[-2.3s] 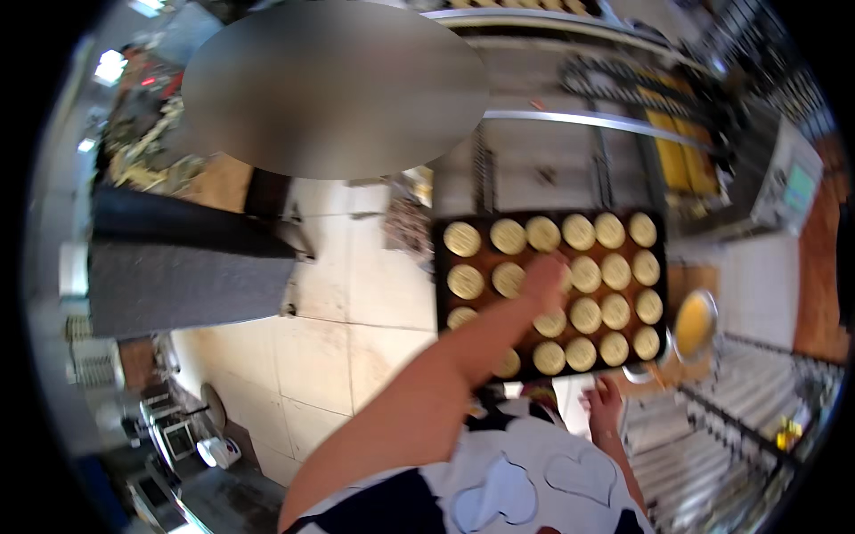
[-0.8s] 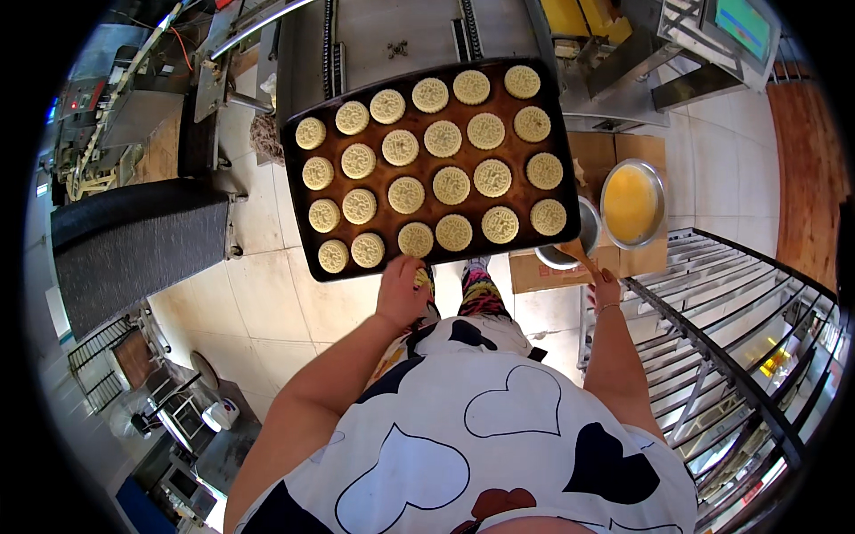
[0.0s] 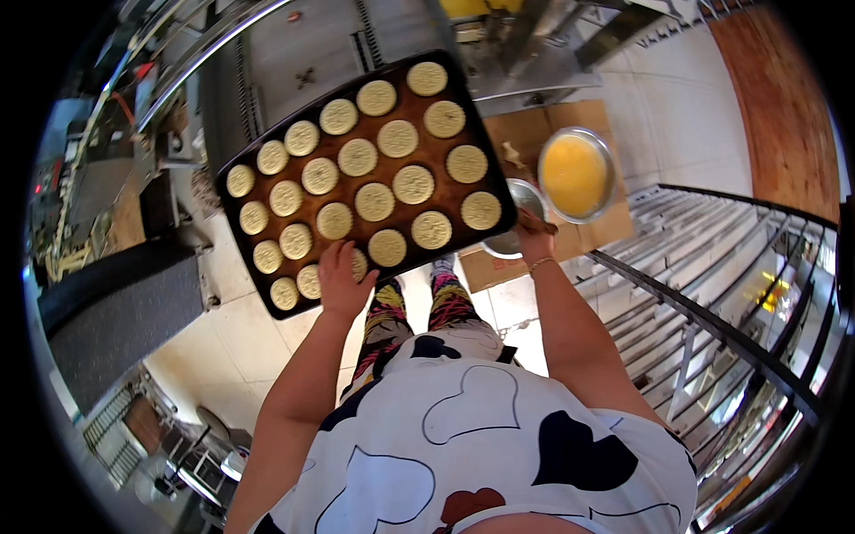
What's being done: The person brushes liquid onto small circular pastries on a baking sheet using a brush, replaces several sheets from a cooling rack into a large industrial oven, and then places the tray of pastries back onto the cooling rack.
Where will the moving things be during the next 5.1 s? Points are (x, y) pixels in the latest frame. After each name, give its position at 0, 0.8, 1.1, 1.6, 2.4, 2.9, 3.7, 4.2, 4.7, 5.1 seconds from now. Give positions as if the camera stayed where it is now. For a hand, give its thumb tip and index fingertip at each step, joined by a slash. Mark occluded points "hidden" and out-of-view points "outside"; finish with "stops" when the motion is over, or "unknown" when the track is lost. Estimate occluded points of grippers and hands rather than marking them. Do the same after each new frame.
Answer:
wooden pastry brush: (532, 222) (608, 198) (586, 215) (363, 120) (299, 137) (317, 185) (397, 140) (492, 114) (613, 192) (600, 196)
left hand: (372, 273)/(352, 244) (344, 291)/(346, 286) (353, 296)/(355, 294) (322, 329)/(322, 326) (298, 337)/(300, 333) (302, 330)/(303, 325) (310, 330)/(310, 325) (335, 328)/(332, 321) (364, 325)/(357, 327) (346, 316)/(349, 328)
right hand: (517, 229)/(520, 210) (597, 197)/(609, 192) (575, 221)/(587, 204) (351, 132)/(359, 121) (293, 151)/(303, 127) (319, 201)/(333, 196) (384, 157)/(399, 138) (478, 124)/(495, 103) (602, 196)/(612, 190) (584, 195)/(600, 185)

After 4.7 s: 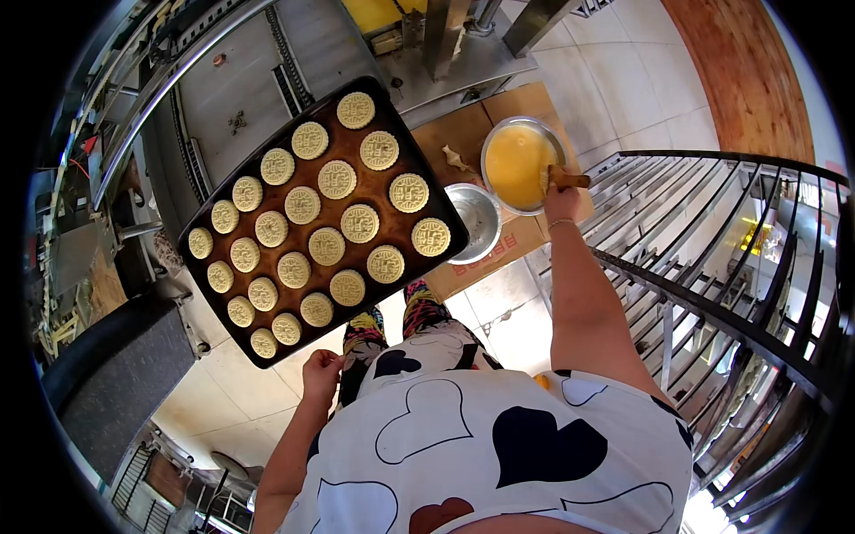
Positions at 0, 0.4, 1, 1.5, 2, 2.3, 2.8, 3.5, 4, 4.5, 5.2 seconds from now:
wooden pastry brush: (564, 179) (549, 188) (388, 247) (392, 212) (379, 199) (322, 276) (502, 213) (244, 352) (220, 317) (260, 255) (413, 263)
left hand: (344, 358)/(338, 361) (325, 353)/(331, 363) (317, 379)/(307, 367) (293, 397)/(286, 387) (286, 400)/(281, 391) (284, 394)/(279, 386) (285, 396)/(282, 386) (301, 420)/(298, 413) (306, 419)/(305, 413) (300, 401)/(298, 395) (321, 370)/(319, 363)
right hand: (554, 185)/(563, 176) (533, 190)/(549, 175) (370, 255)/(383, 222) (373, 223)/(386, 214) (367, 207)/(388, 213) (317, 288)/(333, 285) (488, 217)/(498, 215) (258, 359)/(256, 346) (229, 315)/(229, 304) (266, 267)/(289, 259) (415, 272)/(404, 254)

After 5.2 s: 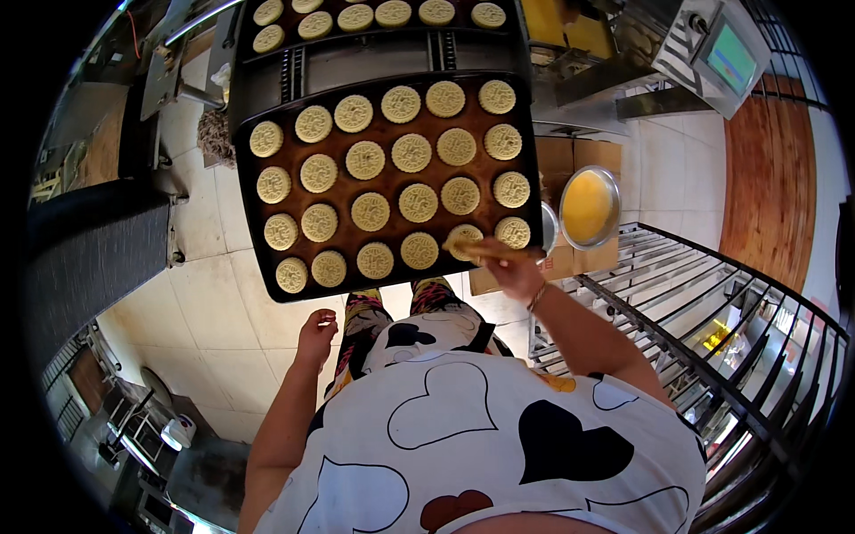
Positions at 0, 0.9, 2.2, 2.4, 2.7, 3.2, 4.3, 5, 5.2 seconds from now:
baking tray of round pastries: (391, 183) (391, 183) (388, 193) (381, 239) (409, 285) (440, 302) (567, 308) hidden hidden
wooden pastry brush: (492, 251) (545, 255) (374, 174) (340, 160) stops
left hand: (335, 324)/(334, 316) (355, 310)/(353, 299) (255, 246)/(273, 256) (231, 265)/(250, 267) (228, 282)/(245, 270) (274, 233)/(303, 204) (333, 201)/(341, 185) (201, 272)/(202, 272) (192, 286)/(192, 284)
right hand: (487, 260)/(483, 240) (528, 258)/(533, 238) (560, 222)/(545, 218) (537, 307)/(521, 302) (535, 380)/(516, 367) (479, 447)/(467, 429) (546, 373)/(556, 356) (289, 220)/(297, 207) (258, 208)/(267, 196)

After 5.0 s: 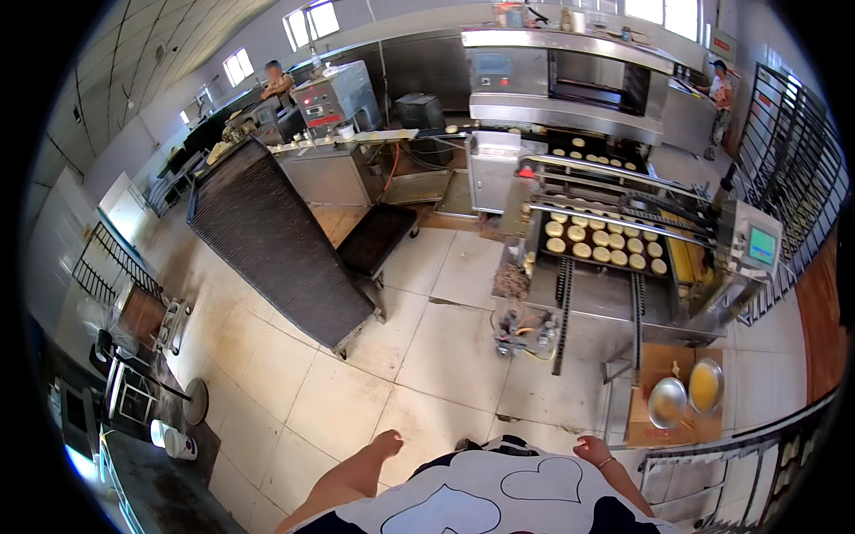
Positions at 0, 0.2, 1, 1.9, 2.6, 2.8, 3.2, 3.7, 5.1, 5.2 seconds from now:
empty dark baking sheet: (377, 236) (377, 236) (377, 236) (377, 236) (377, 236) (377, 236) (377, 236) (377, 236) (401, 216) (402, 209)
left hand: (402, 443)/(399, 442) (364, 440)/(363, 439) (368, 369)/(368, 371) (382, 301)/(382, 304) (365, 294)/(363, 299) (370, 305)/(369, 310) (389, 293)/(386, 296) (399, 255)/(393, 254) (365, 244)/(356, 246) (357, 245)/(352, 256)
right hand: (574, 450)/(580, 441) (553, 428)/(557, 421) (476, 310)/(476, 308) (442, 248)/(441, 248) (457, 190)/(456, 192) (452, 187)/(451, 187) (433, 204)/(432, 206) (440, 229)/(439, 231) (408, 216)/(410, 219) (412, 202)/(411, 205)

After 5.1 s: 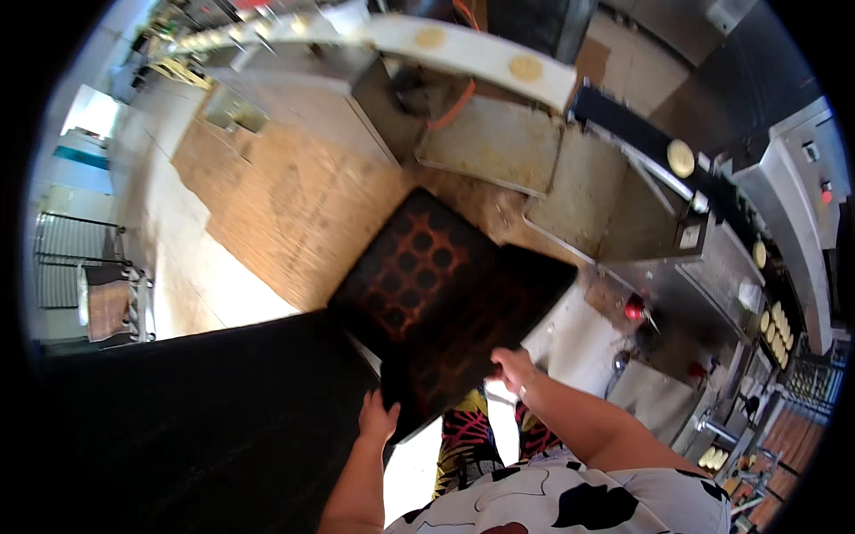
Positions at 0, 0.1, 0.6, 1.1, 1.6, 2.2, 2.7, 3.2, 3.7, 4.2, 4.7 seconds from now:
empty dark baking sheet: (474, 334) (483, 348) (634, 412) hidden hidden hidden hidden hidden hidden hidden hidden
empty dark baking sheet: (407, 267) (407, 267) (407, 267) (407, 267) (407, 267) (407, 267) (407, 267) (407, 267) (407, 267) (418, 275) (441, 288)
left hand: (399, 404)/(378, 389) (385, 416)/(373, 414) (444, 432)/(461, 382) (788, 414)/(804, 355) unknown
right hand: (493, 357)/(492, 350) (514, 369)/(508, 361) (655, 449)/(648, 432) unknown

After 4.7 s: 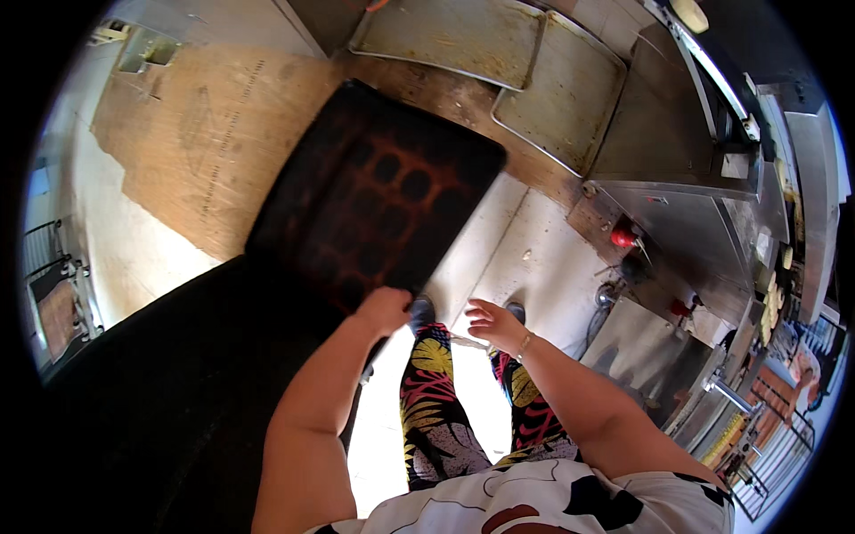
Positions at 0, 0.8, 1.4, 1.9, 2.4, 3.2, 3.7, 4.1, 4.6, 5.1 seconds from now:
empty dark baking sheet: (387, 214) hidden hidden hidden hidden hidden hidden (813, 360) (833, 262) (834, 226)
left hand: (407, 313)/(405, 308) (174, 453)/(184, 441) (515, 532)/(381, 503) (729, 339)/(707, 334) (736, 312)/(717, 319) (777, 350)/(768, 348) unknown
right hand: (471, 331)/(470, 302) (589, 418)/(581, 376) (769, 486)/(775, 479) (807, 420)/(809, 416) unknown

